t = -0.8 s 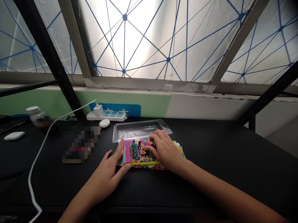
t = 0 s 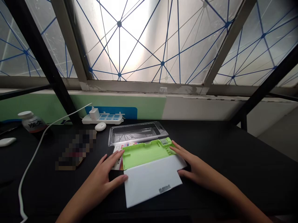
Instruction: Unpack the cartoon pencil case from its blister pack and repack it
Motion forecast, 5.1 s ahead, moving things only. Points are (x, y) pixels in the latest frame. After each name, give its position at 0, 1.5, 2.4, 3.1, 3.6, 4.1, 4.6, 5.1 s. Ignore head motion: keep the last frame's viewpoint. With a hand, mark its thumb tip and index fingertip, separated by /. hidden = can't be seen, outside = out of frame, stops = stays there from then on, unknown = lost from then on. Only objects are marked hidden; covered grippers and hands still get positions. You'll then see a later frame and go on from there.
colorful cartoon pencil case: (150, 162) (138, 133) (128, 132) (133, 138) (133, 138) (136, 140) (141, 140) (133, 141)
clear plastic blister shell: (137, 133) (139, 132) (128, 132) (133, 138) (134, 138) (137, 140) (144, 140) (132, 141)
printed cartoon backing card: (122, 152) (122, 152) (150, 163) (181, 141) (189, 141) (187, 144) (186, 145) (170, 143)
left hand: (124, 172)/(124, 150) (138, 131)/(130, 122) (131, 128)/(127, 121) (136, 133)/(134, 125) (137, 135)/(135, 126) (144, 136)/(140, 127) (129, 116)/(132, 119) (118, 112)/(129, 119)
right hand: (178, 171)/(171, 145) (152, 144)/(149, 141) (148, 149)/(155, 146) (162, 133)/(163, 133) (167, 131)/(169, 132) (163, 132)/(166, 134) (162, 134)/(164, 134) (146, 137)/(147, 131)

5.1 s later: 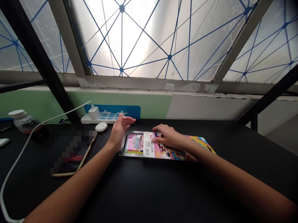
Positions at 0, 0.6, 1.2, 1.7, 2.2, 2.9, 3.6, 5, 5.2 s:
colorful cartoon pencil case: (137, 144) (145, 141) (152, 138) (151, 138) (152, 135) (138, 133) (125, 131) (144, 135) (138, 133)
clear plastic blister shell: (137, 145) (147, 142) (156, 139) (154, 139) (154, 136) (147, 148) (120, 134) (143, 136) (138, 134)
printed cartoon backing card: (180, 147) (153, 146) (152, 148) (152, 150) (152, 128) (148, 136) (168, 139) (208, 132) (190, 124)
left hand: (121, 112)/(133, 119) (144, 136)/(140, 133) (148, 145)/(145, 142) (147, 144)/(143, 127) (148, 140)/(148, 130) (151, 147)/(145, 127) (149, 146)/(143, 126) (143, 134)/(136, 124) (139, 132)/(132, 123)
right hand: (152, 140)/(152, 132) (159, 136)/(162, 135) (163, 146)/(161, 141) (160, 145)/(160, 134) (160, 144)/(162, 128) (151, 158)/(147, 136) (152, 156)/(149, 132) (186, 135)/(170, 129) (191, 132)/(173, 121)

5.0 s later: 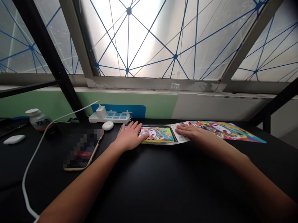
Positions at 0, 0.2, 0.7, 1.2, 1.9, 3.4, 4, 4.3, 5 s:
colorful cartoon pencil case: (150, 134) (144, 132) (156, 135) (157, 136) (157, 135) (157, 131) (163, 163) (164, 163) (166, 162)
clear plastic blister shell: (150, 135) (145, 133) (159, 136) (161, 136) stops
printed cartoon backing card: (217, 132) (197, 124) (164, 162) (165, 158) (167, 156) (157, 148) stops
left hand: (149, 133)/(142, 123) (145, 131)/(138, 122) (152, 135)/(148, 128) (152, 136)/(150, 128) (150, 135)/(148, 128) (148, 132)/(145, 120) (137, 175)/(132, 151) (137, 176)/(132, 148) (137, 168)/(134, 154)
right hand: (193, 135)/(176, 129) (199, 132)/(179, 121) (131, 181)/(129, 164) (138, 175)/(130, 162) (140, 161)/(145, 163) (168, 135)/(170, 129) (180, 183)/(176, 160) (192, 177)/(183, 157) (196, 175)/(190, 152)

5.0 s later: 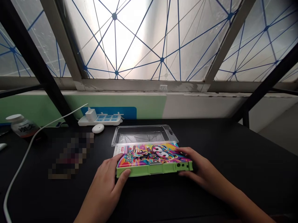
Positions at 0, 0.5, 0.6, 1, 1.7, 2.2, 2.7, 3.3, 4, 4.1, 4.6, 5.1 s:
colorful cartoon pencil case: (153, 160) (152, 163) (149, 163) (149, 160) (153, 165) (152, 162) (152, 158) (146, 123) (144, 132) (144, 130) (133, 131) (133, 135)
clear plastic blister shell: (144, 134) (144, 134) (144, 134) (144, 134) (144, 134) (144, 134) (144, 134) (144, 134) (145, 133) (143, 131) (133, 130) (133, 135)
printed cartoon backing card: (143, 146) (143, 146) (143, 146) (143, 146) (143, 146) (143, 146) (143, 146) (143, 146) (148, 157) (148, 155) (156, 157) (178, 147)
left hand: (125, 168)/(122, 154) (128, 169)/(122, 154) (130, 175)/(124, 151) (128, 173)/(121, 146) (125, 167)/(122, 151) (111, 170)/(119, 151) (122, 167)/(113, 146) (134, 131)/(123, 116) (146, 131)/(139, 122) (144, 130)/(138, 121) (134, 130)/(129, 122) (134, 135)/(133, 125)
right hand: (180, 170)/(176, 149) (168, 150)/(167, 146) (155, 154)/(154, 151) (148, 150)/(150, 150) (190, 209)/(175, 176) (186, 164)/(179, 151) (178, 160)/(175, 149) (167, 133)/(168, 120) (146, 172)/(140, 151) (147, 175)/(140, 148) (153, 152)/(156, 147) (170, 135)/(176, 141)

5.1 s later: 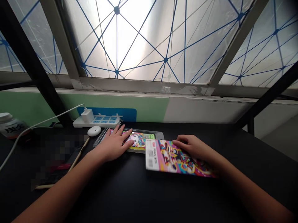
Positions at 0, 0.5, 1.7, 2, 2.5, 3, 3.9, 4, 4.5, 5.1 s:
colorful cartoon pencil case: (131, 141) hidden (148, 153) (149, 154) hidden hidden (146, 149) (146, 148) (148, 139) (147, 159)
clear plastic blister shell: (131, 142) hidden (150, 154) (150, 155) hidden hidden (146, 150) (146, 149) (148, 140) (147, 160)
printed cartoon backing card: (183, 158) (192, 153) (194, 157) (191, 158) (154, 154) (152, 149) (148, 161) (150, 159) (147, 134) (145, 144)
right hand: (173, 142)/(179, 148) (169, 139)/(171, 139) (170, 144)/(172, 144) (176, 152)/(173, 143) (136, 151)/(139, 142) (160, 143)/(162, 136) (152, 156)/(152, 147) (155, 150)/(154, 136) (157, 148)/(157, 135) (150, 164)/(146, 141)

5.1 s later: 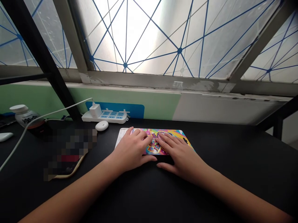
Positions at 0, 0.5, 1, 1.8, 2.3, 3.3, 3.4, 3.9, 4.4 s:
colorful cartoon pencil case: (156, 158) hidden hidden (145, 140) (142, 135) (148, 132) (148, 132) (148, 132) (146, 131)
clear plastic blister shell: (156, 159) (126, 134) (128, 133) (147, 143) (144, 138) (151, 135) (151, 136) (149, 141) (149, 141)
printed cartoon backing card: (155, 142) (162, 144) (174, 145) (193, 146) (207, 139) (152, 163) stops
left hand: (155, 157)/(153, 139) (159, 160)/(151, 131) (159, 158)/(149, 130) (145, 141)/(142, 129) (140, 135)/(137, 126) (142, 134)/(140, 124) unknown
right hand: (159, 163)/(155, 139) (176, 173)/(166, 142) (160, 168)/(154, 139) (168, 157)/(158, 139) (193, 147)/(169, 134) (132, 160)/(130, 159) (143, 146)/(143, 147) (152, 140)/(153, 127) (153, 137)/(154, 125)

